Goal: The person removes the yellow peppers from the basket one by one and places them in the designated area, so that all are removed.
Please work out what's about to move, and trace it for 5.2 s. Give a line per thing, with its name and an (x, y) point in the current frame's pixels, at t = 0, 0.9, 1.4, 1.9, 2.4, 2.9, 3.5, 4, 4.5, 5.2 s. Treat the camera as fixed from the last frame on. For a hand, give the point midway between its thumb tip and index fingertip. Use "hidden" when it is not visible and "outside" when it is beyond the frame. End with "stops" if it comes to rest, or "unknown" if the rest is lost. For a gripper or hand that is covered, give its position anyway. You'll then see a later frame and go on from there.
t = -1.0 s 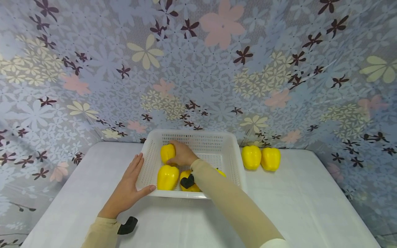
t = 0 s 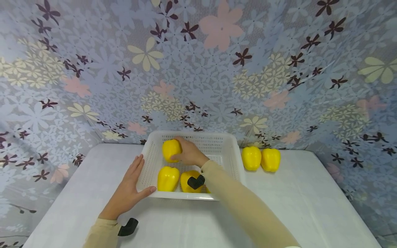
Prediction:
yellow bell pepper: (172, 150) (187, 149) (204, 148) (223, 147) (242, 148) (259, 152) (273, 155) (281, 155) (288, 154) (294, 155)
right hand: (177, 147) (193, 145) (211, 144) (230, 144) (250, 144) (266, 147) (279, 151) (287, 151) (294, 150) (300, 152)

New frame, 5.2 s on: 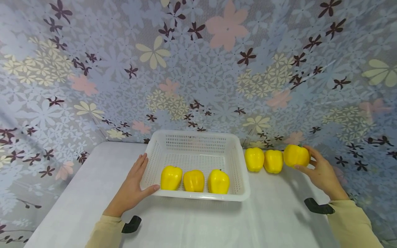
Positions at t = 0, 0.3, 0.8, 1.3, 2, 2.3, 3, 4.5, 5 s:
right hand: (303, 154) (304, 154) (303, 157) (301, 159) (299, 160) (298, 160) (299, 157) (287, 157) (271, 161)

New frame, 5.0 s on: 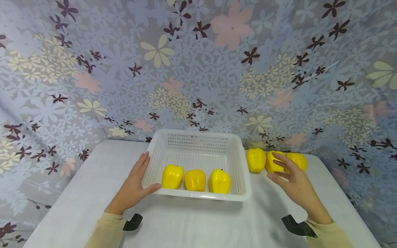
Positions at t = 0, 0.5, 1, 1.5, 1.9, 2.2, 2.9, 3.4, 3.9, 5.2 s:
right hand: (273, 162) (258, 164) (242, 167) (228, 169) (221, 169) (220, 172) (219, 178) (217, 177) (217, 177) (221, 172)

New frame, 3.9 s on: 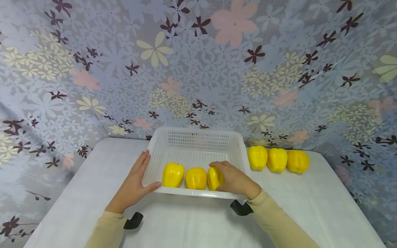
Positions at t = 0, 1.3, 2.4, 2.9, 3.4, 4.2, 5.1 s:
yellow bell pepper: (218, 178) (221, 175) (234, 172) (241, 172) (250, 171) (263, 173) (269, 176)
right hand: (217, 177) (222, 172) (235, 170) (243, 171) (252, 170) (266, 171) (271, 175)

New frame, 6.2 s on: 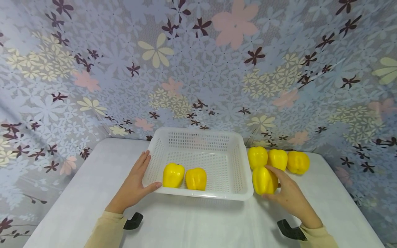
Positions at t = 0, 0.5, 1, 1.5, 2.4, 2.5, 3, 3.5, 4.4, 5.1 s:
right hand: (268, 180) (266, 181) (264, 182) (265, 181) (269, 176) (268, 175) (256, 172) (236, 169) (208, 169) (196, 174)

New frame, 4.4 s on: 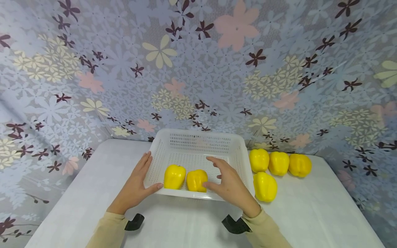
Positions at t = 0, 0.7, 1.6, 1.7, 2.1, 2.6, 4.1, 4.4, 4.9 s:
darker yellow bell pepper: (197, 181) (197, 181) (197, 180) (197, 180) (197, 180) (197, 179) (208, 175) (213, 174) (221, 175)
right hand: (209, 169) (197, 174) (195, 178) (196, 178) (197, 178) (198, 178) (210, 172) (215, 172) (224, 173)

